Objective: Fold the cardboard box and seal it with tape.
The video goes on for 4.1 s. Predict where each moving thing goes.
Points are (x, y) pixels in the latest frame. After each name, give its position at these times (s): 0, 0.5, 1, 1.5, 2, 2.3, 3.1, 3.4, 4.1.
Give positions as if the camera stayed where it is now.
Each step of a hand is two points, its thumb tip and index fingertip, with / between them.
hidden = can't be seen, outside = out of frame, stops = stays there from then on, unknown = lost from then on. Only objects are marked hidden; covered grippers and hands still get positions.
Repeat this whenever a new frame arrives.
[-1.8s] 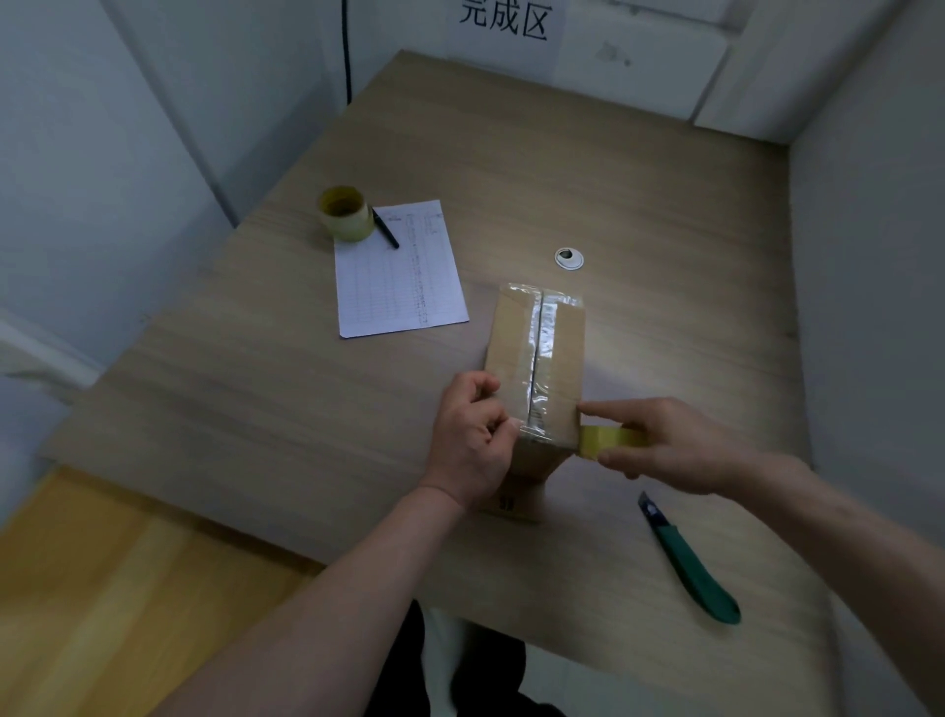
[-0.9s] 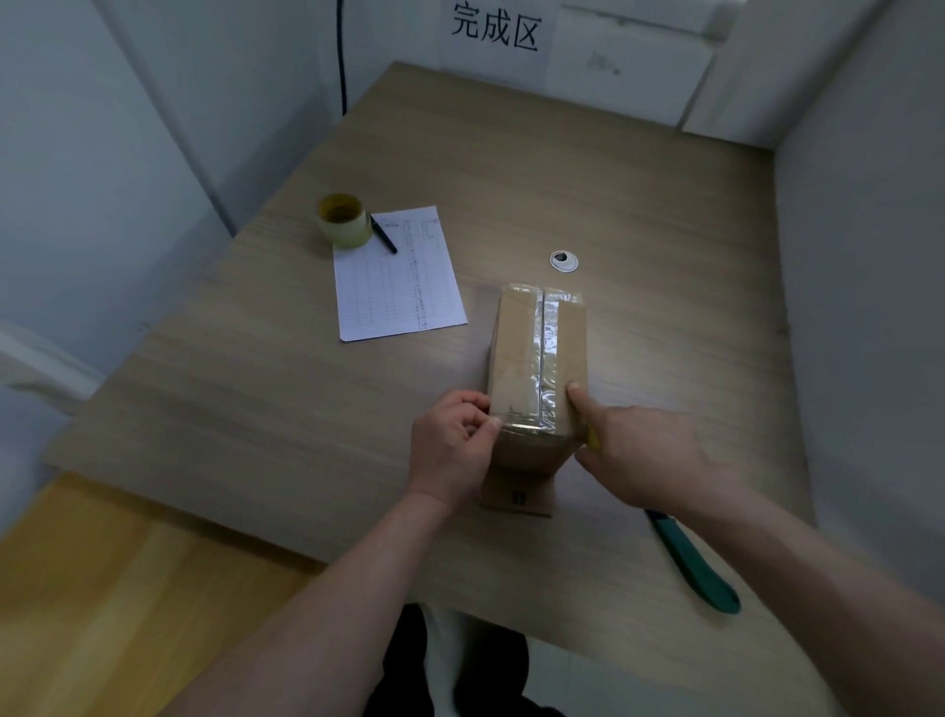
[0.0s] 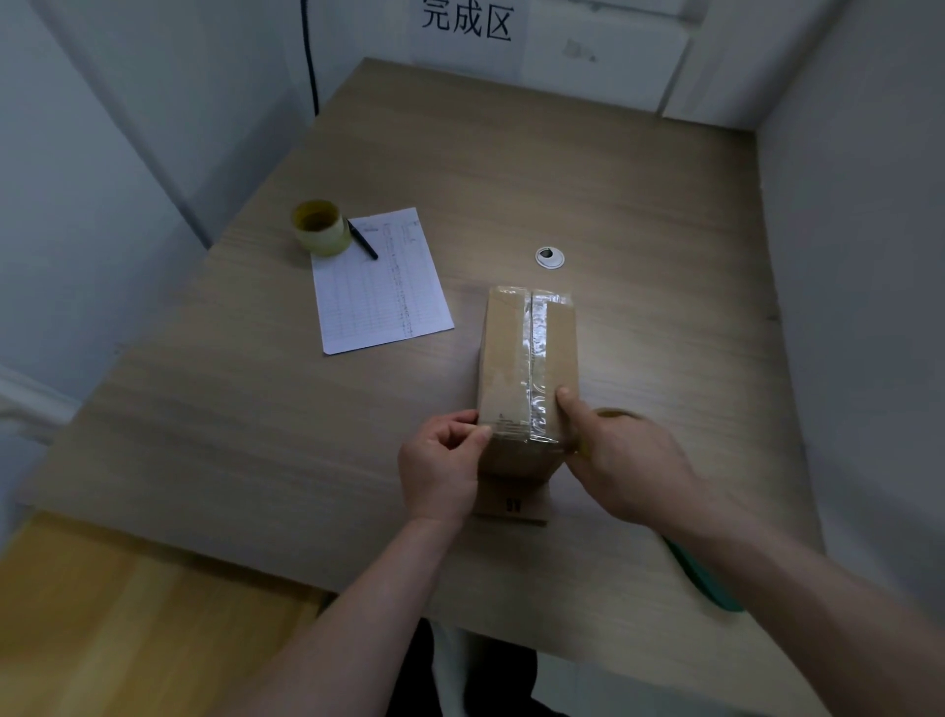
narrow cardboard box with white label: (527, 380) (527, 381) (528, 383) (507, 393) stops
yellow tape roll: (608, 421) (611, 422) (608, 429) (610, 447) (632, 433) (641, 405) stops
green utility knife: (700, 572) (700, 572) (700, 572) (700, 572) (700, 572) (700, 572) (667, 528) (621, 514) (619, 502)
left hand: (485, 429)/(482, 440) (482, 430)/(467, 421) (552, 448)/(554, 390) (556, 463)/(542, 428) (570, 456)/(585, 413) (601, 441)/(613, 413) (591, 435)/(601, 421) stops
right hand: (562, 435)/(561, 371) (562, 434)/(561, 369) (556, 444)/(557, 375) (579, 475)/(583, 453) (601, 437)/(623, 426) (602, 440)/(638, 437) (663, 550)/(663, 533) (617, 533)/(607, 509) (623, 515)/(621, 492)

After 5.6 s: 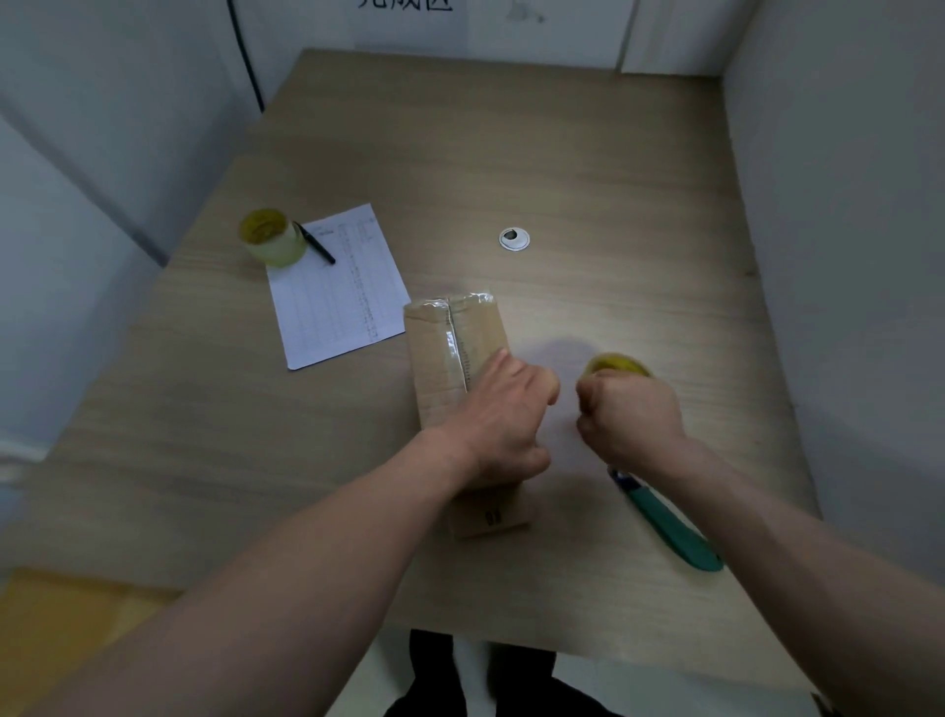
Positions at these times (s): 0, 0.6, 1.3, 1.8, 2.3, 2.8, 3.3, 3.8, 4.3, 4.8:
narrow cardboard box with white label: (464, 387) (465, 392) (465, 393) (456, 386) (453, 387) (463, 385) (470, 373) (475, 328) (462, 330) (482, 331)
yellow tape roll: (617, 377) (632, 469) (633, 492) (633, 507) stops
left hand: (541, 444)/(543, 400) (529, 419)/(547, 399) (474, 407)/(456, 373) (473, 401)/(407, 357) (467, 388)/(419, 348) (471, 387)/(423, 340) (462, 385)/(426, 337) (485, 355)/(446, 308) (487, 392)/(419, 316) (486, 378)/(438, 306)
right hand: (584, 409)/(587, 406) (611, 501)/(614, 492) (562, 481)/(581, 453) (520, 398)/(519, 368) (515, 405)/(505, 431) (419, 318)/(420, 289) (475, 307)/(487, 275) (494, 374)/(513, 336) (510, 368)/(490, 370) (499, 274)/(516, 247)

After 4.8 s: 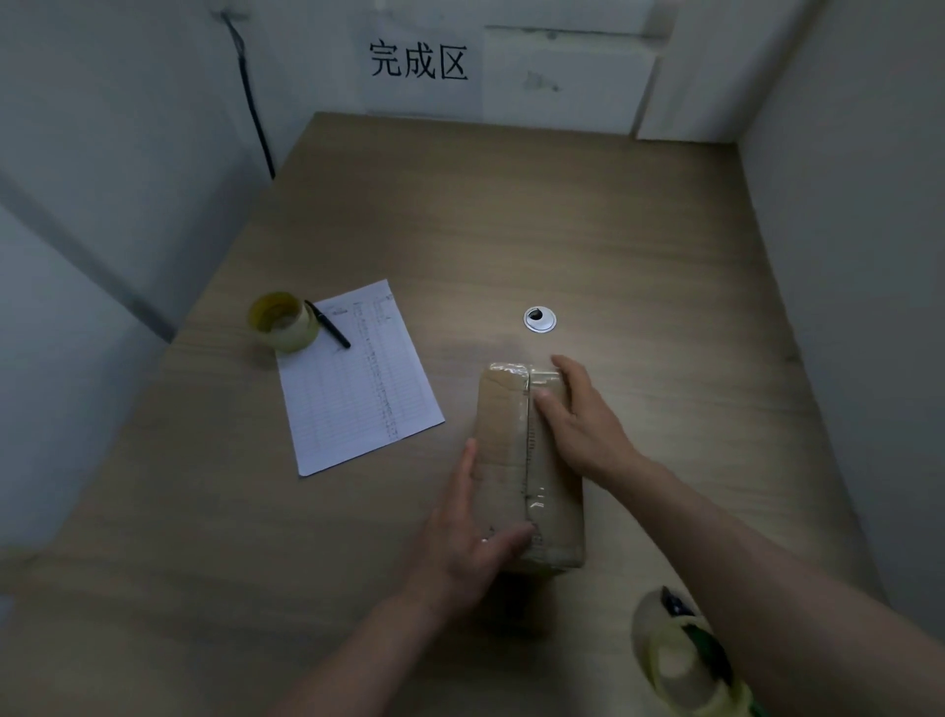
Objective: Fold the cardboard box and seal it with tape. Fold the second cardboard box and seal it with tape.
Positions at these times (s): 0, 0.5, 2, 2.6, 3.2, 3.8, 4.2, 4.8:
narrow cardboard box with white label: (529, 467) (576, 403) (661, 334) (679, 332) (761, 266) (786, 251) (786, 251) hidden
left hand: (536, 526)/(476, 432) (551, 397)/(535, 354) (678, 404)/(631, 350) (626, 346)/(627, 377) (725, 329)/(698, 298) (658, 350)/(630, 325) (566, 380)/(534, 355) outside/(124, 709)
right hand: (539, 387)/(555, 352) (636, 347)/(587, 368) (665, 431)/(671, 359) (732, 365)/(702, 391) (809, 287)/(798, 296) (851, 262)/(892, 248) (623, 369)/(627, 336) (283, 661)/(284, 577)

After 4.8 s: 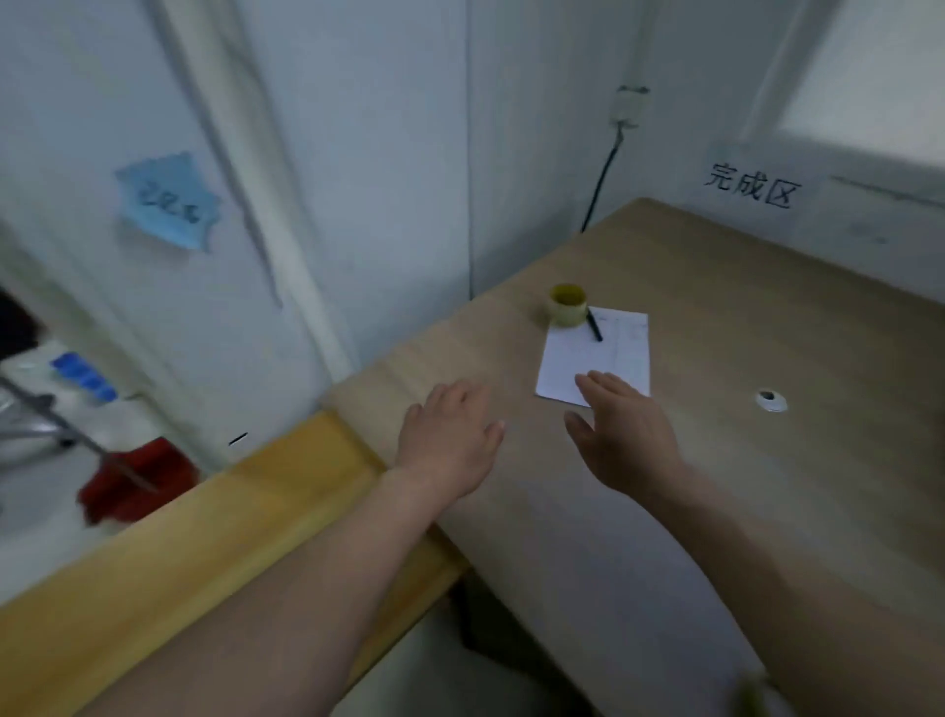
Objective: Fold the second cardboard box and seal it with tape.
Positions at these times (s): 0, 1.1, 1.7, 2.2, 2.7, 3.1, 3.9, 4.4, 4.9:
cardboard box printed CPZZK: hidden outside outside outside hidden outside (78, 600) (442, 458) (624, 448)
left hand: (500, 416)/(482, 391) outside outside outside outside outside (84, 527)/(81, 542) (404, 382)/(399, 394) (594, 378)/(560, 397)
right hand: (569, 409)/(580, 380) outside outside outside outside outside (258, 554)/(249, 556) (564, 469)/(552, 461) (647, 510)/(650, 487)

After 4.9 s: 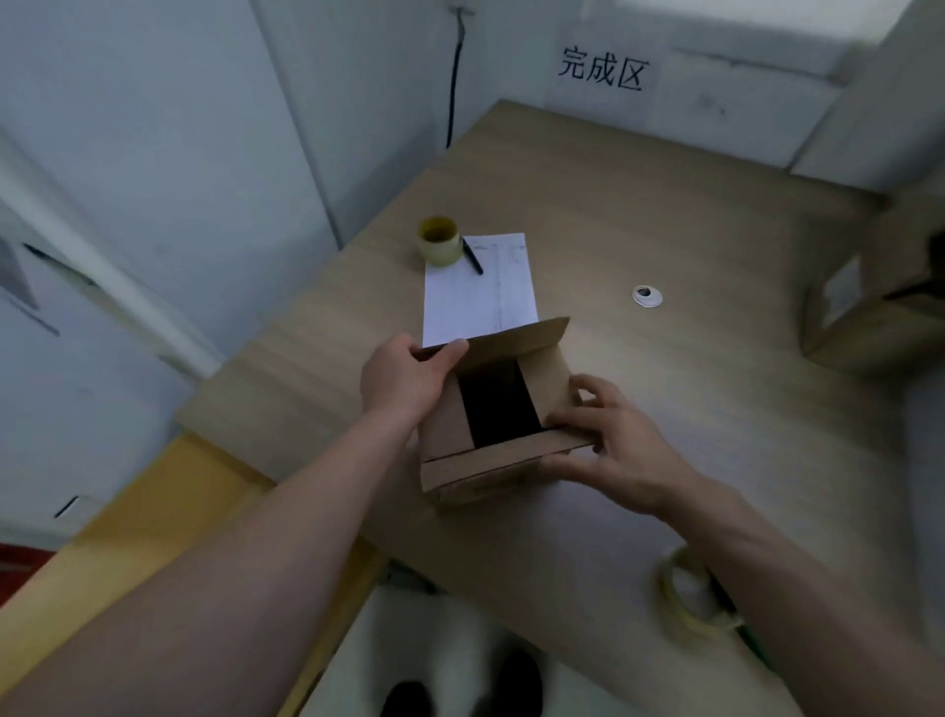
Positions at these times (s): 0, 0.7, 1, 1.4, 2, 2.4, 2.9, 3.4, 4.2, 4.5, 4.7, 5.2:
yellow tape roll: (700, 591) (700, 591) (700, 591) (700, 591) (700, 591) (700, 591) (700, 591) (700, 591) (706, 589) (706, 483) (593, 437) (569, 437)
cardboard box printed CPZZK: (499, 414) (482, 413) (519, 439) (527, 449) (509, 443) (523, 441) (534, 441) (526, 458) (542, 456) (542, 459) (538, 467) (534, 469)
left hand: (463, 332)/(433, 361) (446, 365)/(450, 371) (495, 372)/(484, 395) (526, 421)/(527, 390) (493, 491)/(501, 388) (513, 469)/(514, 379) (510, 474)/(524, 381) (524, 496)/(540, 407) (555, 488)/(548, 420) (552, 491)/(542, 419) (549, 493)/(535, 422) (518, 444)/(512, 392)
right hand: (541, 463)/(543, 432) (545, 406)/(547, 359) (587, 413)/(599, 422) (577, 419)/(588, 421) (544, 411)/(553, 400) (596, 410)/(601, 398) (615, 429)/(572, 443) (593, 458)/(594, 465) (694, 604)/(690, 604) (696, 481)/(706, 491) (595, 432)/(594, 436) (551, 426)/(556, 449)

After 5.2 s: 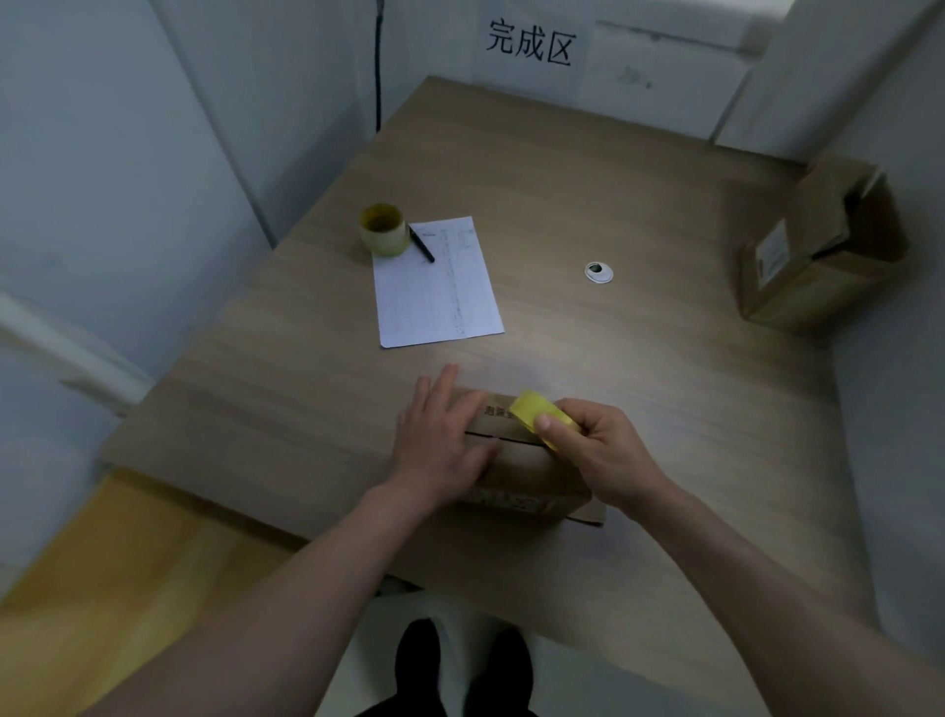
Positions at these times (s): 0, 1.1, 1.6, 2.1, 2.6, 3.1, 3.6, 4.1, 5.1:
yellow tape roll: (545, 421) (526, 410) (510, 412) (504, 404) (484, 425) (463, 424) (472, 418) (541, 420) (563, 430)
left hand: (499, 437)/(486, 384) (461, 385)/(468, 394) (440, 395)/(441, 411) (441, 399)/(444, 413) (415, 411)/(421, 430) (417, 421)/(417, 447) (433, 396)/(437, 383) (435, 394)/(453, 385) (448, 389)/(449, 377)
right hand: (534, 416)/(540, 438) (548, 419)/(552, 413) (549, 426)/(548, 401) (542, 410)/(535, 387) (531, 431)/(522, 411) (501, 432)/(502, 407) (498, 434)/(507, 401) (555, 439)/(562, 424) (584, 450)/(579, 430)

